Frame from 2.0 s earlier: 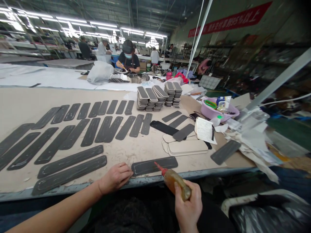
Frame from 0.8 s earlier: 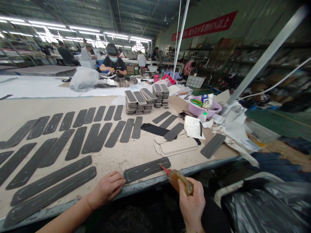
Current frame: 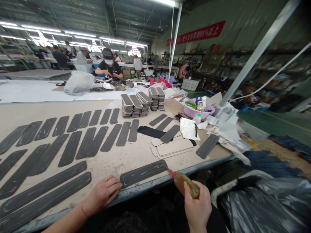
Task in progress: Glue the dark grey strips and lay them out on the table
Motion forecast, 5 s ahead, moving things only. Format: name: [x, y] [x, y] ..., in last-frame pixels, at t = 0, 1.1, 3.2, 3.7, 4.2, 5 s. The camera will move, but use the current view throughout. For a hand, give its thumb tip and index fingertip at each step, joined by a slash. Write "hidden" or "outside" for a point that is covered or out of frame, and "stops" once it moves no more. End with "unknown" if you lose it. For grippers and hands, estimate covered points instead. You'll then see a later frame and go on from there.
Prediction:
glue bottle with red nozzle: [185, 184] [209, 191] hidden hidden hidden [190, 186]
dark grey strip: [144, 173] [163, 174] outside outside stops
left hand: [118, 187]/[123, 187] [134, 155]/[137, 157] outside outside [99, 185]/[105, 182] [168, 142]/[166, 143]
right hand: [186, 183]/[192, 183] [216, 193]/[207, 184] unknown

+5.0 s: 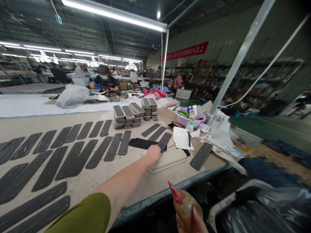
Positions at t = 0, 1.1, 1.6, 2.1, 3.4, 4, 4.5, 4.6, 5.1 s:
glue bottle with red nozzle: [185, 206] hidden [133, 212] [130, 210] [126, 211] [133, 222] [168, 206] [168, 206] [144, 209]
dark grey strip: [168, 158] [139, 172] [133, 191] stops
left hand: [161, 154]/[159, 154] [114, 189]/[119, 188] [102, 217]/[107, 215] [103, 216]/[106, 215] [102, 217]/[105, 218] [103, 216]/[106, 216] stops

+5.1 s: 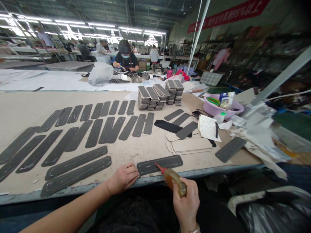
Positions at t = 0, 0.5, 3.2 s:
glue bottle with red nozzle: [173, 181] [191, 182] hidden
dark grey strip: [159, 164] [159, 164] [162, 133]
left hand: [138, 176]/[140, 177] [137, 175]/[140, 176] [144, 125]/[141, 125]
right hand: [176, 182]/[180, 180] [193, 182]/[198, 182] unknown

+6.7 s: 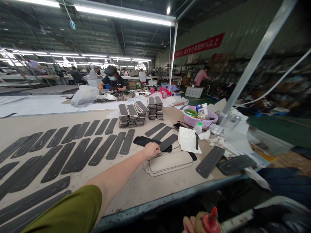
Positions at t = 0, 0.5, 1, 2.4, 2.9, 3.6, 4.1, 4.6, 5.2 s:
glue bottle with red nozzle: hidden hidden [179, 224] [161, 209] [163, 212] [116, 223] [142, 228] [149, 222] [160, 218]
dark grey strip: [171, 161] [163, 138] [134, 177] [131, 193] stops
left hand: [159, 151]/[159, 152] [153, 139]/[154, 141] [108, 196]/[113, 197] [100, 213]/[104, 213] [100, 214]/[104, 213] [101, 213]/[101, 217] [100, 214]/[103, 215] stops

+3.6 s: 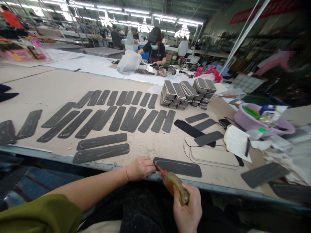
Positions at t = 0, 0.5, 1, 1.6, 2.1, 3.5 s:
glue bottle with red nozzle: [174, 185] [197, 199] [205, 199] [213, 201] [223, 204] [244, 227]
dark grey strip: [177, 168] [177, 168] [177, 168] [177, 168] [177, 168] [202, 160]
left hand: [155, 170]/[153, 172] [155, 171]/[155, 172] [155, 170]/[156, 172] [155, 171]/[156, 172] [155, 170]/[155, 172] [197, 138]/[191, 138]
right hand: [177, 187]/[182, 186] [199, 201]/[205, 202] [207, 203]/[213, 204] [214, 202]/[222, 206] [226, 204]/[235, 209] outside/[257, 232]

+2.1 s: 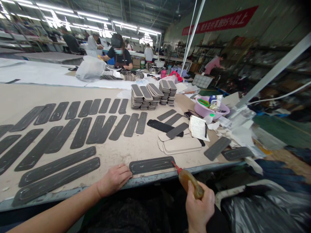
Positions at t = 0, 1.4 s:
glue bottle with red nozzle: [189, 183] [206, 194]
dark grey strip: [152, 164] [169, 152]
left hand: [130, 176]/[131, 178] [157, 134]/[154, 135]
right hand: [190, 182]/[197, 183] [216, 196]/[215, 194]

